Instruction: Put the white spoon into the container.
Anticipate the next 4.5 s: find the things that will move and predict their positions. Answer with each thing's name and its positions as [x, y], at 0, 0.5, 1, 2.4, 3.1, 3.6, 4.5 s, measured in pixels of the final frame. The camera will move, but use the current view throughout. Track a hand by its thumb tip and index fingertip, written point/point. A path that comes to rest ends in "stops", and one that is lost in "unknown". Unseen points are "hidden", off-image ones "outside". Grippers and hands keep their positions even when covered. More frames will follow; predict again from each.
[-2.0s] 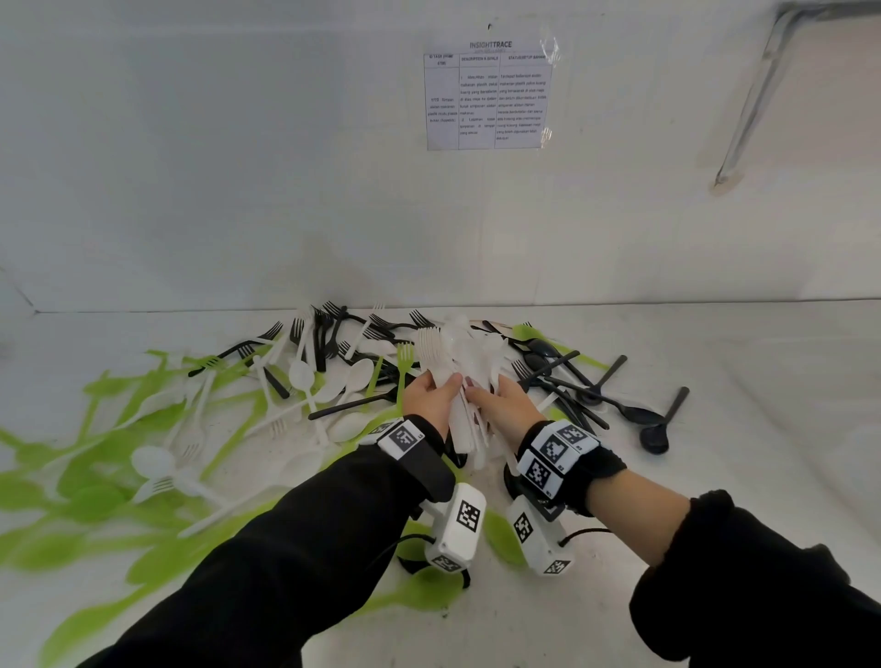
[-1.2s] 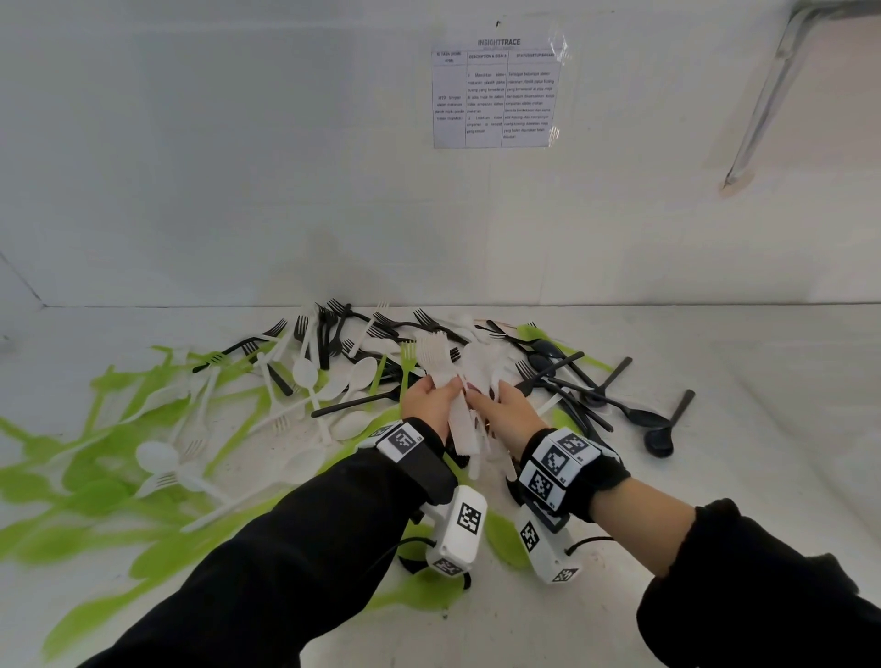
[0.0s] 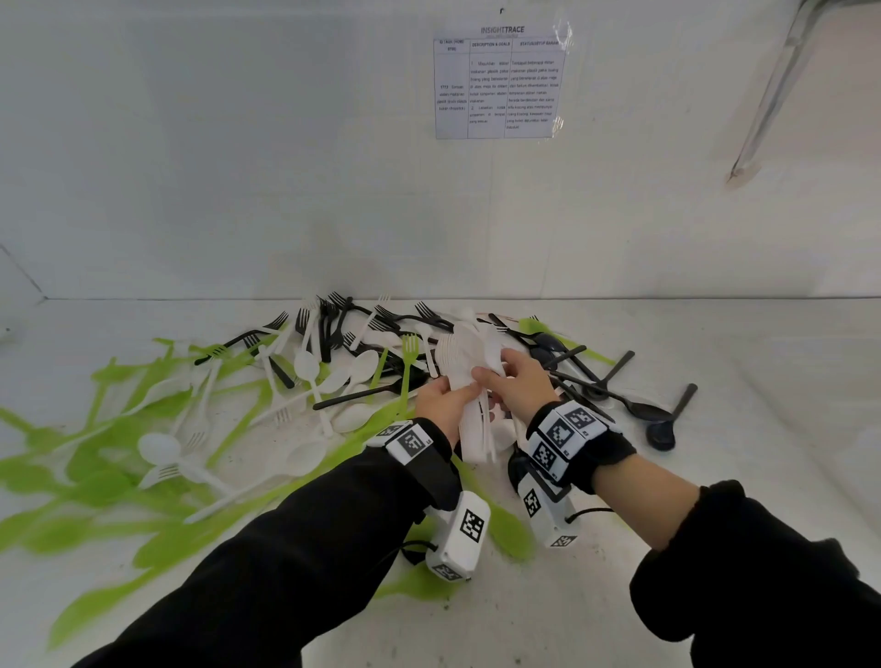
bunch of white plastic cutlery: [464, 388] [465, 388] [465, 386] [451, 390] [457, 400] [459, 407] [464, 416]
left hand: [477, 387]/[477, 378] [482, 385]/[484, 374] [479, 389]/[478, 370] [479, 398]/[467, 382] [475, 404]/[469, 385] [473, 409]/[470, 394] [478, 417]/[484, 409]
right hand: [471, 367]/[477, 364] [484, 355]/[490, 360] [472, 370]/[484, 376] [484, 379]/[477, 367] [489, 395]/[469, 399] [477, 396]/[472, 389] [515, 406]/[520, 400]

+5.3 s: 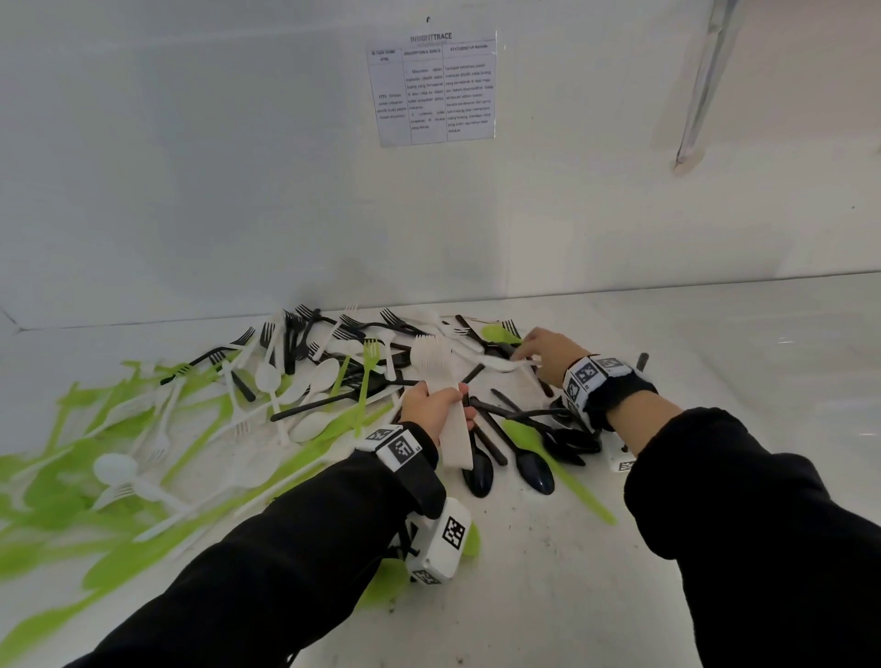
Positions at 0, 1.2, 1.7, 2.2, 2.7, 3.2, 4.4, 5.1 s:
bunch of white plastic cutlery: [443, 397] [368, 377] [379, 366] [376, 360] [372, 362] [366, 361] [344, 385] [352, 395]
left hand: [458, 395]/[458, 386] [382, 378]/[387, 372] [394, 365]/[393, 360] [390, 363]/[390, 353] [387, 361]/[386, 352] [383, 354]/[379, 351] [359, 373]/[356, 368] [365, 385]/[365, 376]
right hand: [538, 364]/[512, 362] [452, 340]/[460, 338] [455, 327]/[469, 334] [450, 352]/[465, 339] [456, 325]/[459, 340] [412, 334]/[404, 340] [355, 380]/[364, 367] [362, 382]/[373, 386]

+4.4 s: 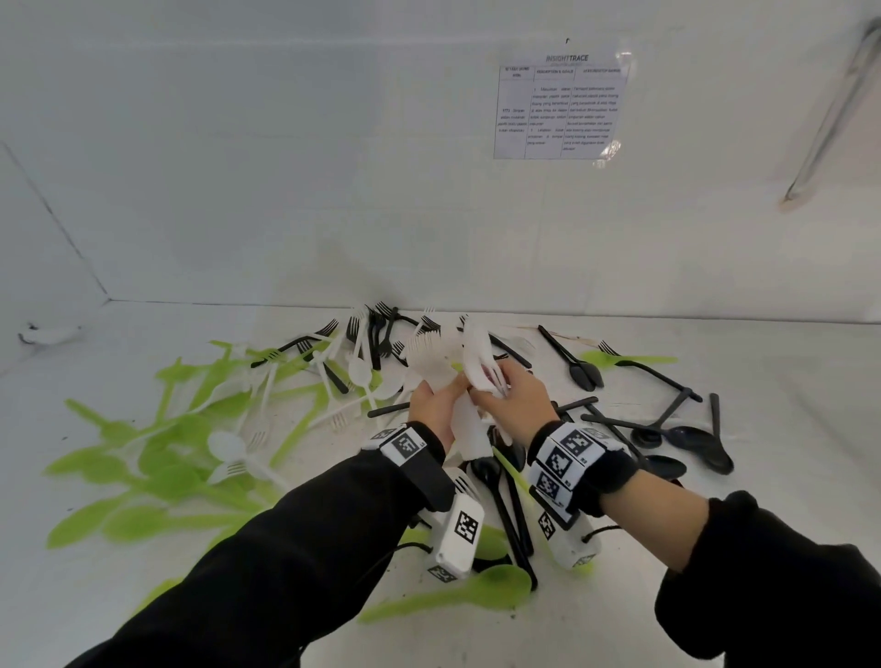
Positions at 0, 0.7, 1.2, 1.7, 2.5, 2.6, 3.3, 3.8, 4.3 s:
bunch of white plastic cutlery: [450, 388] [457, 400] [470, 405] [493, 408] [464, 411] [460, 411] [435, 410] [408, 416] [373, 417]
left hand: [470, 380]/[459, 373] [473, 391]/[469, 382] [483, 396]/[475, 387] [503, 394]/[498, 383] [481, 410]/[473, 400] [477, 409]/[468, 400] [453, 413]/[448, 394] [432, 419]/[429, 408] [395, 410]/[388, 399]
right hand: [472, 386]/[479, 374] [475, 389]/[483, 394] [500, 391]/[499, 384] [502, 392]/[497, 405] [475, 401]/[461, 419] [475, 396]/[464, 420] [448, 384]/[446, 381] [471, 392]/[455, 381] [466, 390]/[464, 392]

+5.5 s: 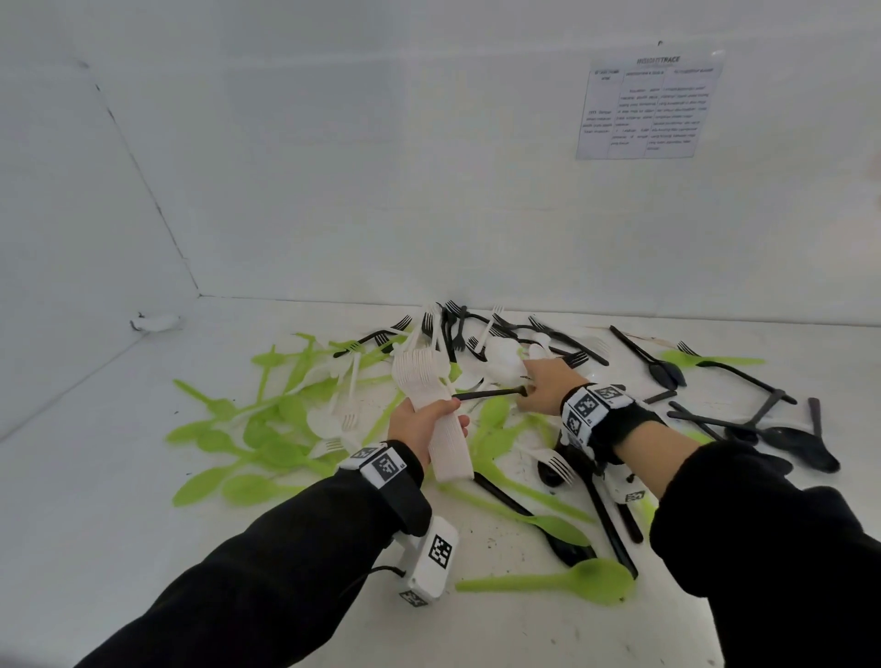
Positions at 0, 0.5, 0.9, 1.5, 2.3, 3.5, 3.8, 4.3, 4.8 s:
bunch of white plastic cutlery: [436, 412] [438, 414] [463, 409] [501, 410] [489, 409] [489, 401] [483, 402] stops
handful of white plastic spoons and forks: hidden hidden hidden hidden hidden hidden [547, 329] [565, 310] [564, 310]
left hand: [458, 404]/[447, 398] [461, 404]/[450, 397] [485, 400]/[475, 398] [528, 412]/[513, 396] [514, 408]/[507, 394] [515, 402]/[503, 388] [511, 404]/[497, 392] [511, 405]/[502, 392] [506, 400]/[489, 388]
right hand: [515, 399]/[522, 387] [526, 393]/[521, 385] [533, 325]/[531, 346] [524, 388]/[517, 387] [510, 393]/[496, 389] [542, 379]/[553, 378] [551, 354]/[562, 357] [573, 317]/[580, 322] [569, 327]/[573, 335]

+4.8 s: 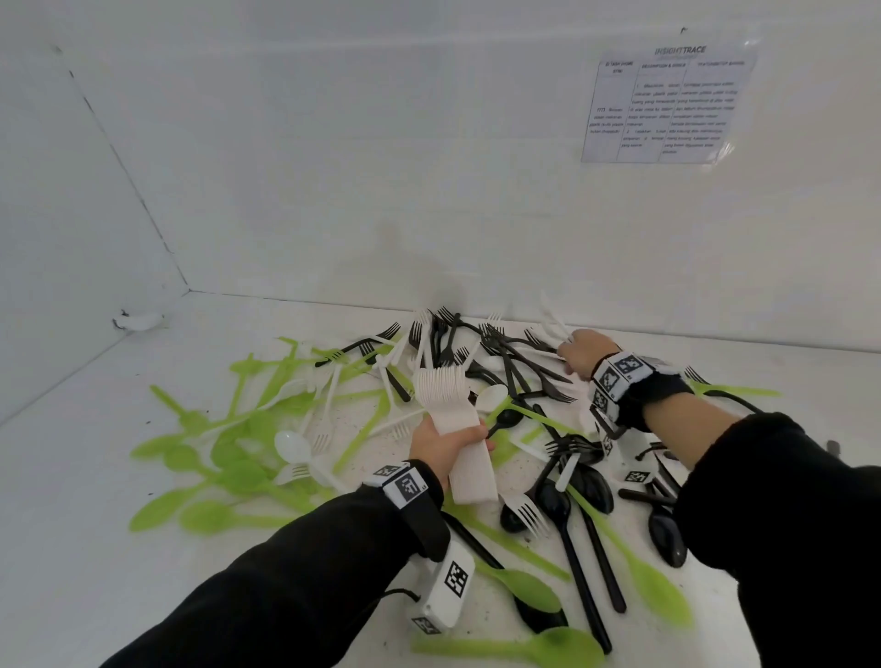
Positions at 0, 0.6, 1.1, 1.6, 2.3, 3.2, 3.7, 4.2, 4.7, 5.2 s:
bunch of white plastic cutlery: [458, 432] [436, 426] [414, 430] [356, 432] [348, 431] [426, 434] [453, 449] [489, 472] [512, 484] [509, 481]
handful of white plastic spoons and forks: [559, 331] [464, 368] [494, 350] [435, 374] [429, 361] [462, 379] [501, 404] [526, 434] [538, 430] [552, 421]
left hand: [486, 433]/[469, 416] [462, 427]/[447, 413] [441, 428]/[428, 417] [384, 433]/[370, 421] [373, 434]/[361, 420] [444, 431]/[440, 410] [478, 448]/[464, 429] [514, 471]/[494, 453] [545, 485]/[520, 458] [541, 485]/[517, 458]
right hand: [562, 351]/[568, 357] [467, 408]/[484, 408] [490, 378]/[500, 392] [430, 395]/[446, 403] [429, 380]/[445, 376] [447, 411]/[443, 418] [480, 437]/[489, 449] [527, 466]/[522, 476] [540, 461]/[529, 455] [556, 458]/[543, 445]

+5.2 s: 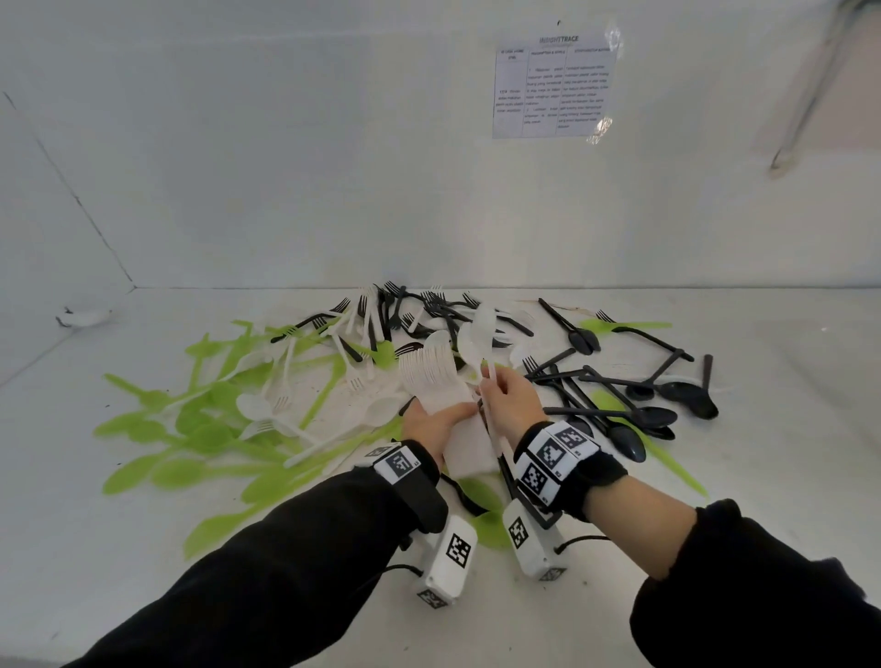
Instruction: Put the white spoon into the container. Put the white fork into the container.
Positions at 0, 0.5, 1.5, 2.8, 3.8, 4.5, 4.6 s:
bunch of white plastic cutlery: [449, 408] [457, 405] [641, 398] outside outside outside outside
left hand: [474, 405]/[455, 390] [482, 407]/[463, 392] [647, 398]/[640, 383] outside/[880, 379] outside/[880, 398] outside outside
right hand: [483, 380]/[474, 374] [487, 386]/[481, 409] [656, 383]/[661, 393] outside outside outside outside

